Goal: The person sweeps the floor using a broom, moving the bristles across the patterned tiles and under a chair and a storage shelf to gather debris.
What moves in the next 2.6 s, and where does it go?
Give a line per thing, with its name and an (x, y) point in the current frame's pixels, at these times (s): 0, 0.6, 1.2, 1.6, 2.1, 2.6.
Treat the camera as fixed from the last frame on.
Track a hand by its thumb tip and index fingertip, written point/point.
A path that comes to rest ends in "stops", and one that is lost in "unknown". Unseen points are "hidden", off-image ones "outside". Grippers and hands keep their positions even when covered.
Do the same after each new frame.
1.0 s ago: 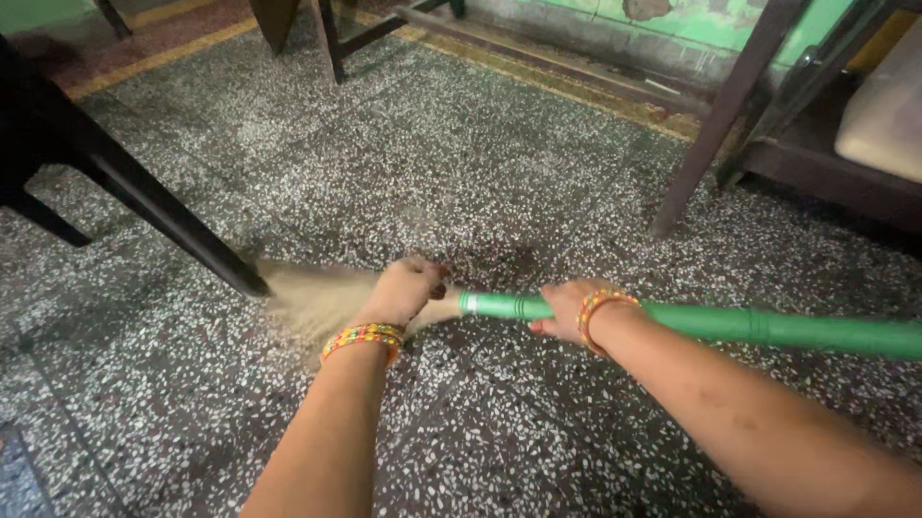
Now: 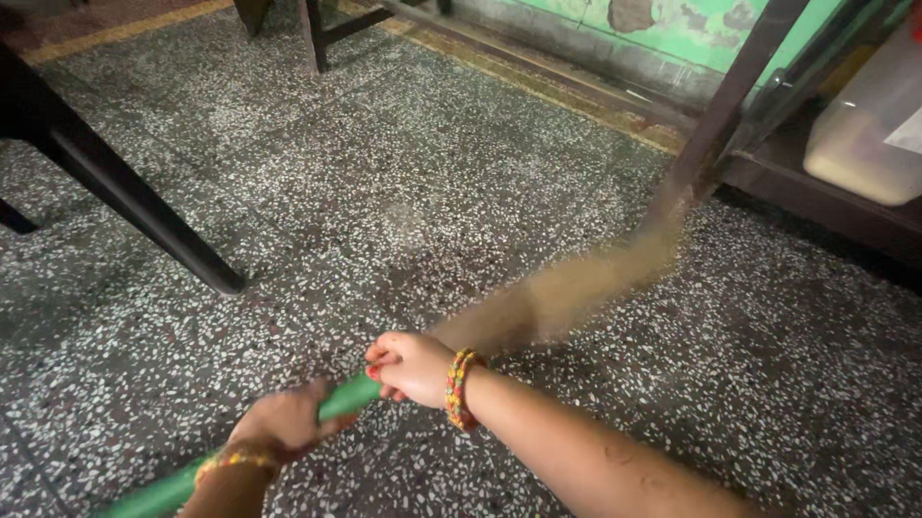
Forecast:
grass broom with green handle: (386, 374) (363, 324) (408, 335) (392, 279) (474, 229) (516, 202)
left hand: (347, 418)/(323, 405) (348, 379)/(308, 379) (377, 367)/(349, 373) (376, 323)/(329, 339) (472, 251)/(441, 263) (520, 215)/(476, 225)
right hand: (374, 371)/(371, 366) (433, 334)/(419, 331) (480, 304)/(467, 302) (496, 290)/(484, 288) (507, 226)/(494, 221) (526, 180)/(515, 175)

